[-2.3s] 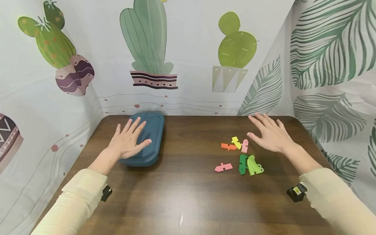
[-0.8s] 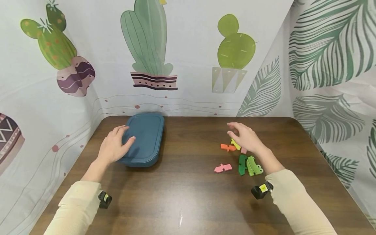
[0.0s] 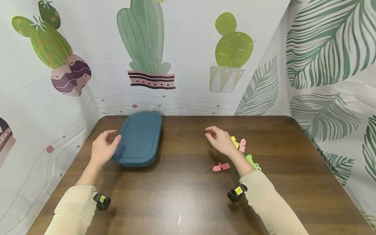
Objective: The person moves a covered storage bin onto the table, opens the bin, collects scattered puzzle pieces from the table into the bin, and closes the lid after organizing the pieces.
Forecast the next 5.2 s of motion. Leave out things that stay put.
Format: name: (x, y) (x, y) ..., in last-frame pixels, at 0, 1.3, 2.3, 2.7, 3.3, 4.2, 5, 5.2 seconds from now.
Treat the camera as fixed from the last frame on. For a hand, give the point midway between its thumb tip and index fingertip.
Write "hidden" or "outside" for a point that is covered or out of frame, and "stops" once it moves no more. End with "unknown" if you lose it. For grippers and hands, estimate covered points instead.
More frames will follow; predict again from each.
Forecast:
dark blue storage bin: (140, 144) (140, 144) (140, 144) (140, 144) (139, 144) (142, 145) (147, 146) (149, 146)
dark blue bin lid: (139, 138) (139, 138) (139, 138) (139, 138) (139, 137) (141, 138) (147, 139) (148, 140)
left hand: (118, 134) (113, 140) (117, 141) (117, 141) (118, 142) (122, 144) (129, 146) (130, 147)
right hand: (208, 132) (181, 141) (161, 145) (158, 143) (156, 145) (160, 146) (165, 147) (167, 148)

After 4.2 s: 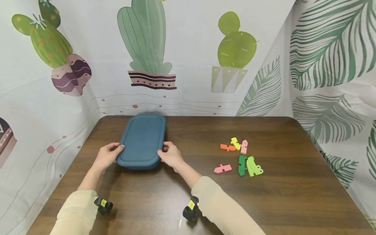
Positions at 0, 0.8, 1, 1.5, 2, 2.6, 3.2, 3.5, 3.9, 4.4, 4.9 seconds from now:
dark blue storage bin: (143, 146) (148, 147) (150, 147) (153, 148) (157, 149) (162, 149) (167, 150) (171, 150) (173, 150) (177, 151) (181, 151)
dark blue bin lid: (142, 139) (148, 140) (149, 141) (153, 142) (157, 142) (162, 143) (167, 145) (171, 145) (173, 146) (177, 146) (181, 147)
left hand: (123, 145) (129, 147) (131, 148) (134, 149) (138, 150) (144, 151) (149, 152) (152, 152) (155, 153) (159, 154) (163, 154)
right hand: (161, 147) (166, 149) (168, 149) (172, 150) (176, 150) (182, 151) (187, 153) (191, 153) (193, 154) (197, 155) (201, 156)

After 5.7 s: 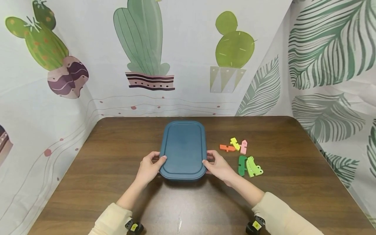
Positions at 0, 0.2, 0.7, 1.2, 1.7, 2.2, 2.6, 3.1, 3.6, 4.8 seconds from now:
left hand: (166, 157) (166, 156) (166, 156) (162, 156) (161, 157) (170, 166) (173, 172) stops
right hand: (205, 158) (205, 158) (205, 159) (207, 154) (205, 156) (199, 165) (196, 172) (193, 176) stops

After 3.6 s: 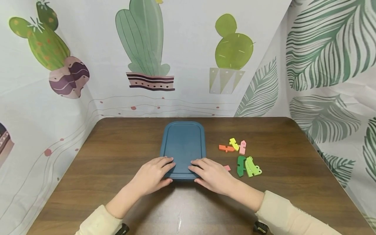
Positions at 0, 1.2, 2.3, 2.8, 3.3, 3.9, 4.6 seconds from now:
left hand: (175, 172) (175, 172) (174, 169) (173, 165) (171, 163) (164, 150) (159, 144)
right hand: (193, 175) (194, 175) (193, 171) (193, 167) stops

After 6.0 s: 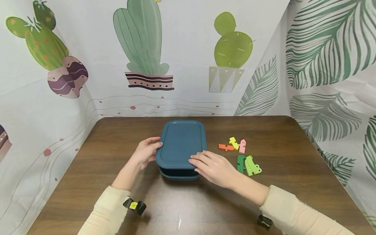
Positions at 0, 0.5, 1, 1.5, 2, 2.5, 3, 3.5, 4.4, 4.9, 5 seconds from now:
right hand: (193, 166) (193, 167) (194, 166) (197, 160) (200, 150) (205, 143) (209, 140) (207, 142) (204, 144) stops

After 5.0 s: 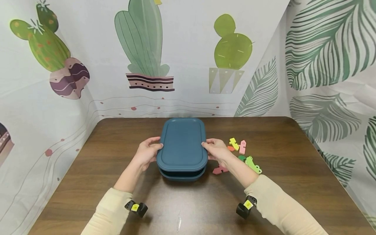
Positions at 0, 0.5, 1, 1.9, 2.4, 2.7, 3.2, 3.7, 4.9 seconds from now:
dark blue bin lid: (183, 144) (181, 142) (178, 142) (168, 143) (163, 143) (159, 143) (154, 144) (146, 146) (131, 150)
left hand: (163, 141) (162, 140) (158, 140) (148, 142) (142, 141) (138, 142) (132, 143) (125, 145) (108, 150)
right hand: (204, 143) (202, 143) (199, 143) (189, 144) (184, 143) (180, 144) (175, 145) (169, 147) (154, 150)

